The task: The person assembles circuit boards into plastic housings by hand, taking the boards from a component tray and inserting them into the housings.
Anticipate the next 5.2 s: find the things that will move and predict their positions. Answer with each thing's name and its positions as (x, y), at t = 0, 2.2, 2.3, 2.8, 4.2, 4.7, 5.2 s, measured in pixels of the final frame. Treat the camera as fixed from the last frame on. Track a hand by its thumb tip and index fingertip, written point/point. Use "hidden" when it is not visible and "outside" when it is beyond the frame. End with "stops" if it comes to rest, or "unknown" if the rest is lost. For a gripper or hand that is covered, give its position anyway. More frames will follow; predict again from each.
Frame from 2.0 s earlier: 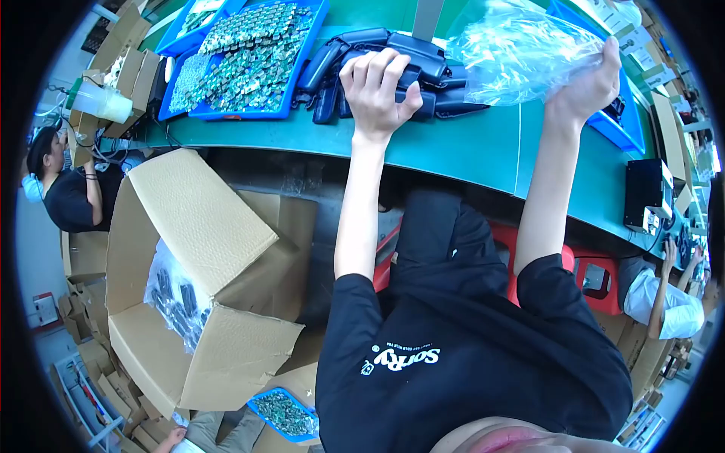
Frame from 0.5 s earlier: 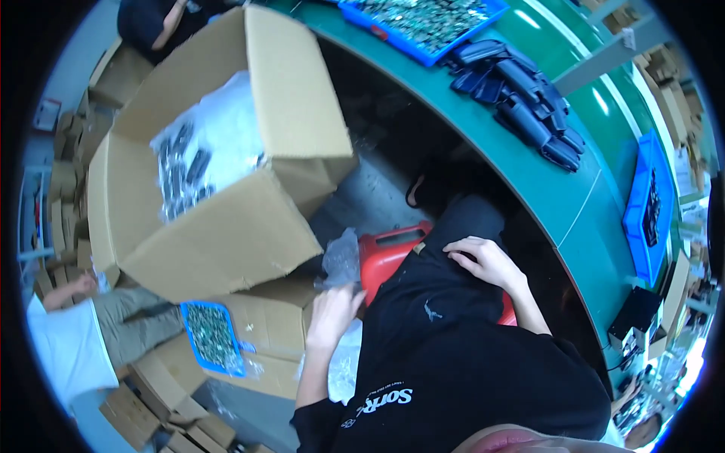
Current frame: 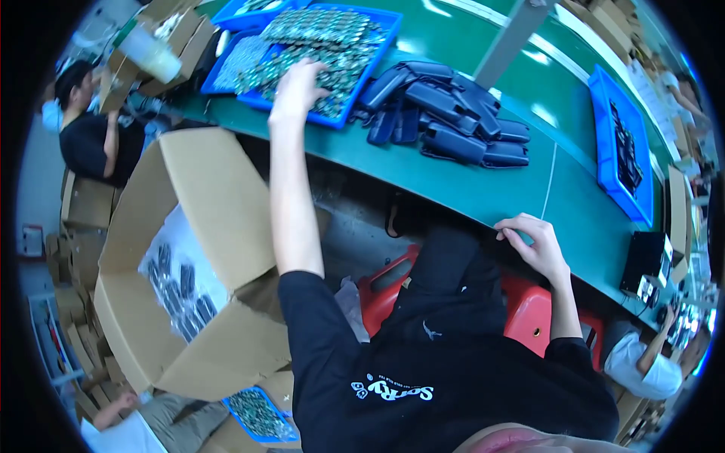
handful of green circuit boards: hidden hidden hidden (322, 18) (544, 154) (550, 157) (550, 157)
dark blue plastic housing: (434, 101) (434, 101) (434, 101) (434, 101) (419, 95) (431, 61) (570, 219)
left hand: (320, 88)/(322, 64) (351, 56)/(334, 48) (348, 58)/(329, 52) (339, 8)/(315, 11) (399, 107)/(428, 83) (429, 86)/(438, 56) (572, 216)/(562, 195)
right hand: (506, 231)/(498, 225) (542, 202)/(540, 198) (544, 201)/(541, 198) (546, 189)/(543, 172) (551, 160)/(554, 149) (551, 158)/(556, 148) (578, 224)/(586, 213)

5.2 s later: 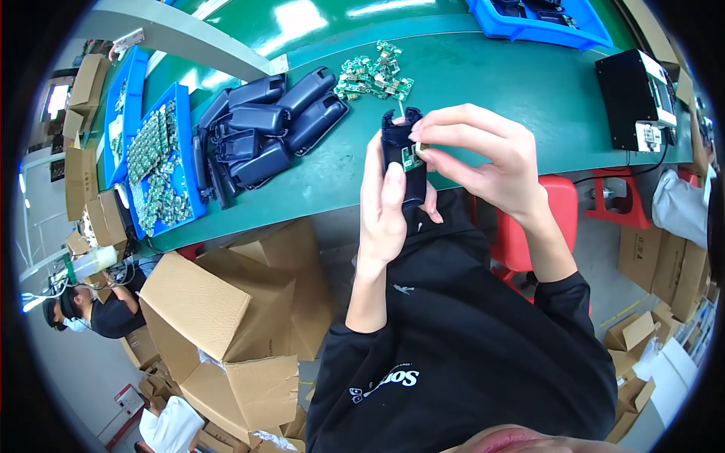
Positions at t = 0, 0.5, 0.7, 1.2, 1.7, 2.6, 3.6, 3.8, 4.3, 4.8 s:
dark blue plastic housing: (404, 159) (423, 159) (422, 162) (424, 161) (424, 154) (450, 55) (448, 48) stops
dark blue plastic housing: (316, 123) (316, 123) (316, 123) (316, 123) (316, 123) (323, 111) (358, 168) (397, 175) (409, 182) (407, 183)
small green circuit board: (410, 157) (422, 142) (422, 143) (427, 140) (424, 132) hidden (437, 32) stops
small green circuit board: hidden hidden hidden hidden hidden hidden (394, 104) (398, 149) (404, 158) (406, 156)
left hand: (393, 160)/(396, 119) (420, 158)/(419, 124) (423, 159)/(420, 127) (412, 140)/(429, 130) (411, 135)/(434, 134) (325, 126)/(310, 100) (324, 163)/(341, 122) (366, 162)/(397, 125) (385, 164)/(416, 134) (386, 162)/(414, 140)
right hand: (428, 151)/(420, 135) (442, 139)/(434, 124) (442, 139)/(436, 125) (446, 146)/(431, 105) (443, 142)/(430, 99) (468, 70)/(416, 14) (409, 101)/(398, 89) (413, 144)/(399, 133) (420, 153)/(407, 144) (429, 160)/(402, 125)

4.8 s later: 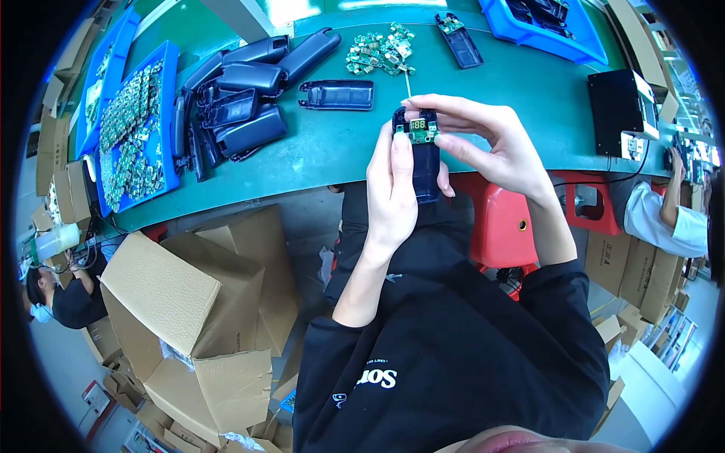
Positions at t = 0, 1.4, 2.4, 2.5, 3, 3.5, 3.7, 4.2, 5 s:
dark blue plastic housing: (459, 42) (459, 42) (459, 42) (459, 42) (459, 41) (455, 73) stops
dark blue plastic housing: (419, 156) (439, 155) (460, 135) (465, 130) (520, 78) (507, 70) stops
small green circuit board: (450, 25) (450, 25) (450, 25) (450, 25) (449, 23) (450, 55) (446, 64) stops
small green circuit board: (418, 130) (430, 131) (447, 116) (448, 108) (508, 58) (496, 56) hidden hidden hidden
left hand: (397, 133)/(423, 117) (410, 130)/(442, 127) (424, 108)/(462, 119) (425, 104)/(461, 114) (454, 73)/(447, 45) (442, 109)/(444, 98) (442, 122)/(444, 112) stops
right hand: (440, 137)/(419, 98) (442, 143)/(424, 107) (456, 155)/(449, 88) (455, 161)/(450, 83) (502, 113)/(507, 36) (497, 101)/(488, 34) (479, 81)/(467, 37) (450, 63)/(448, 54) (450, 63)/(453, 57)

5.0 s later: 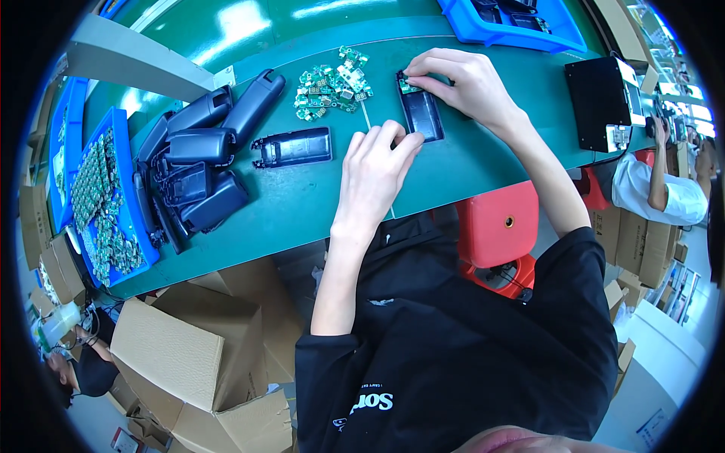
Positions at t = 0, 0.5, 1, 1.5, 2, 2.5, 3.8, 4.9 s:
dark blue plastic housing: (420, 108) (421, 106) (421, 80) (440, 102) stops
dark blue plastic housing: (254, 104) (254, 104) (254, 104) (258, 94) (241, 90) (352, 176) (376, 186) (402, 198)
small green circuit board: (409, 84) (407, 84) (416, 55) (418, 56) stops
small green circuit board: hidden hidden hidden hidden (358, 78) (378, 120) (387, 177) (404, 174)
left hand: (416, 151)/(416, 140) (416, 149)/(417, 140) (418, 121)/(420, 104) (264, 109)/(242, 86) (255, 99)/(219, 79) (332, 174)/(356, 149) (366, 184)/(371, 143) (383, 178)/(404, 167)
right hand: (413, 82)/(415, 74) (413, 80)/(411, 71) (433, 45)/(420, 31) (343, 81)/(341, 62) (362, 84)/(363, 63) (388, 129)/(370, 99) (402, 176)/(402, 160) (415, 175)/(407, 154)

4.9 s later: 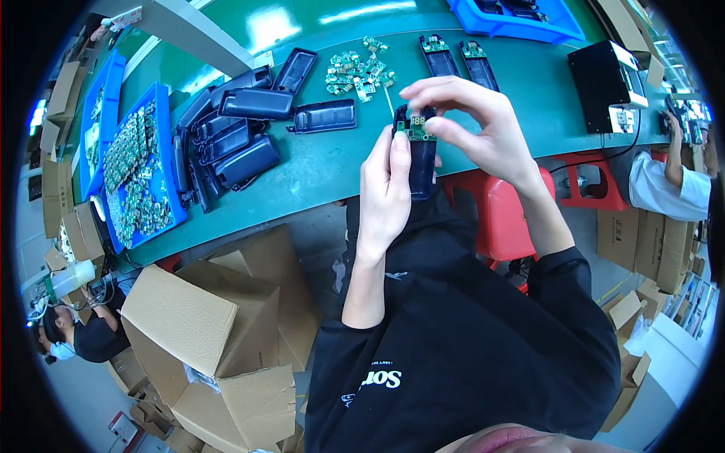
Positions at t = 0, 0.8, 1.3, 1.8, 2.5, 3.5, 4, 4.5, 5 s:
dark blue plastic housing: (417, 153) (417, 157) (420, 154) (426, 154) (420, 156) (423, 156) (434, 148) (518, 74) (505, 71)
dark blue plastic housing: (323, 116) (323, 116) (323, 116) (323, 116) (323, 116) (323, 116) (323, 116) (323, 116) (362, 137)
small green circuit board: (417, 128) (415, 131) (422, 132) (426, 130) (418, 129) (423, 129) (426, 118) (514, 55) (501, 54)
left hand: (400, 131)/(419, 129) (397, 132)/(425, 140) (405, 131)/(430, 137) (413, 129)/(433, 137) (397, 131)/(429, 141) (401, 133)/(432, 145) (399, 119)/(447, 135) (344, 133)/(335, 110) (372, 168)/(358, 133)
right hand: (427, 130)/(419, 110) (433, 141)/(414, 106) (438, 139)/(419, 104) (436, 137)/(420, 106) (430, 133)/(412, 110) (439, 145)/(417, 107) (444, 172)/(427, 93) (523, 103)/(507, 38) (510, 93)/(492, 41)

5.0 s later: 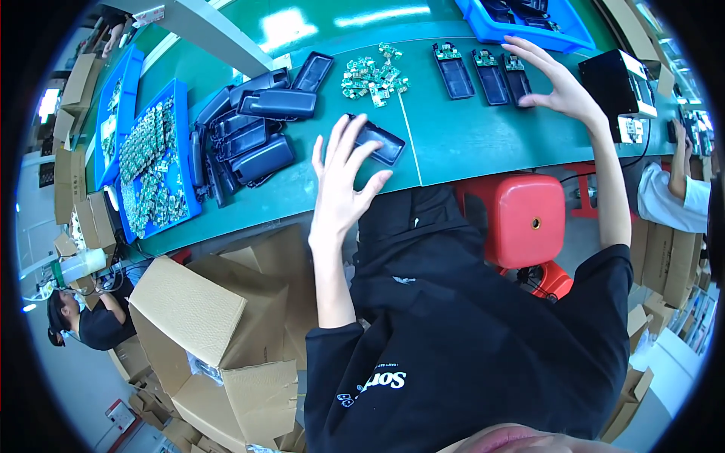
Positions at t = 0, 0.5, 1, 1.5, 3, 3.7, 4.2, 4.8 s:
dark blue plastic housing: (376, 140) (380, 142) (355, 156) (351, 161) (386, 178) (390, 178) (394, 176) (410, 168)
small green circuit board: hidden hidden (405, 108) (389, 127) (385, 153) (394, 158) (396, 158) (408, 149)
left hand: (385, 170)/(373, 136) (372, 150)/(348, 127) (340, 145)/(343, 142) (349, 148)/(351, 138) (379, 154)/(392, 138) (389, 162)/(394, 142) (392, 161)/(398, 144) (386, 150)/(418, 142)
right hand: (522, 102)/(504, 50) (392, 99)/(397, 82) (395, 116)/(401, 99) (401, 130)/(398, 116) (401, 153)/(403, 143) (406, 162)/(411, 153) (411, 163)/(413, 153) (424, 162)/(404, 120)

